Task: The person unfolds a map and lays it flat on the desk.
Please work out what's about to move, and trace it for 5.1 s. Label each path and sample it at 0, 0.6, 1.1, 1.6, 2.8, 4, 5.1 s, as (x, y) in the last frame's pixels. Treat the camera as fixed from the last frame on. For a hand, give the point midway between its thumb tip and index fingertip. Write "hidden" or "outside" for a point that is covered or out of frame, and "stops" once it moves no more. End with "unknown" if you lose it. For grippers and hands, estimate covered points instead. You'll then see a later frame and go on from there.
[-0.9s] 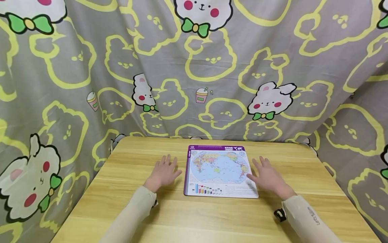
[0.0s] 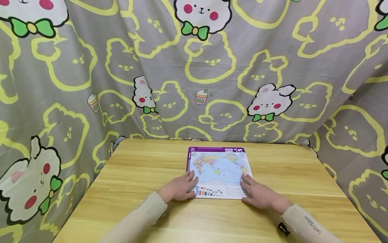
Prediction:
folding world map with purple border: (219, 171) (219, 172) (218, 172) (216, 173) (213, 175) (211, 177) (208, 179)
left hand: (198, 188) (198, 191) (199, 194) (201, 198) (206, 209) (210, 215) (213, 216)
right hand: (242, 191) (243, 193) (243, 192) (245, 189) (247, 185) (245, 180) (242, 175)

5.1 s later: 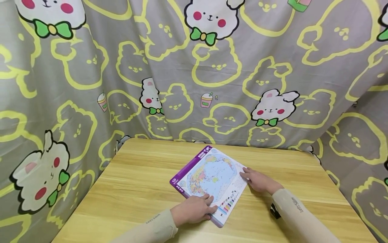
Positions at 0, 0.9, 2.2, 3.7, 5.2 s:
left hand: (215, 217) (202, 194) (187, 185) (189, 187) (190, 190)
right hand: (245, 178) (243, 186) (216, 215) (218, 215) (225, 211)

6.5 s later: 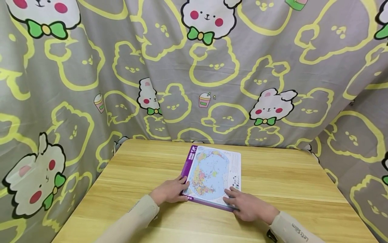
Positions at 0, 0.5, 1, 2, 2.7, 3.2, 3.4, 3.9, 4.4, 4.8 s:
folding world map with purple border: (212, 175) (212, 175) (211, 175) (211, 174) (210, 172) (209, 170) (209, 170) stops

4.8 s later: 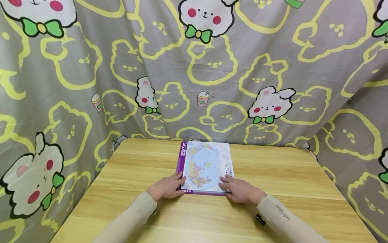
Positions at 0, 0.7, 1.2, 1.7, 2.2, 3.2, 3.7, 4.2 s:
right hand: (223, 191) (221, 190) (206, 188) (194, 188) (189, 189) (188, 187) (189, 185) (193, 179)

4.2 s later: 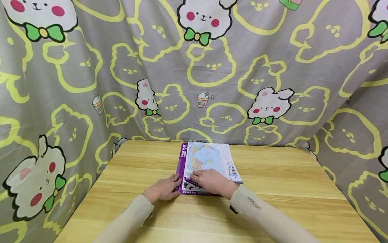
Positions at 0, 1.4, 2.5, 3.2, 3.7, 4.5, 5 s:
folding world map with purple border: (209, 166) (214, 162) (221, 160) (227, 159) (231, 159) (236, 158) (239, 157)
right hand: (194, 180) (208, 172) (228, 169) (241, 167) (250, 165) (260, 165) (265, 165)

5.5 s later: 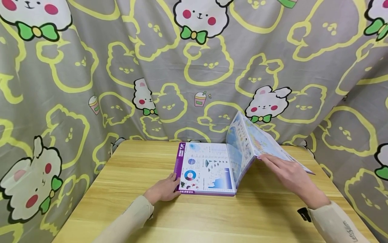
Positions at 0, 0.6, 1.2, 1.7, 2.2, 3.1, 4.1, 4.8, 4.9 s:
folding world map with purple border: (239, 156) (241, 156) (242, 156) (243, 156) (244, 157) (244, 158) (237, 160) (231, 164) (231, 164)
right hand: (268, 163) (273, 164) (278, 165) (281, 168) (283, 169) (286, 172) (281, 178) (275, 183) (275, 184)

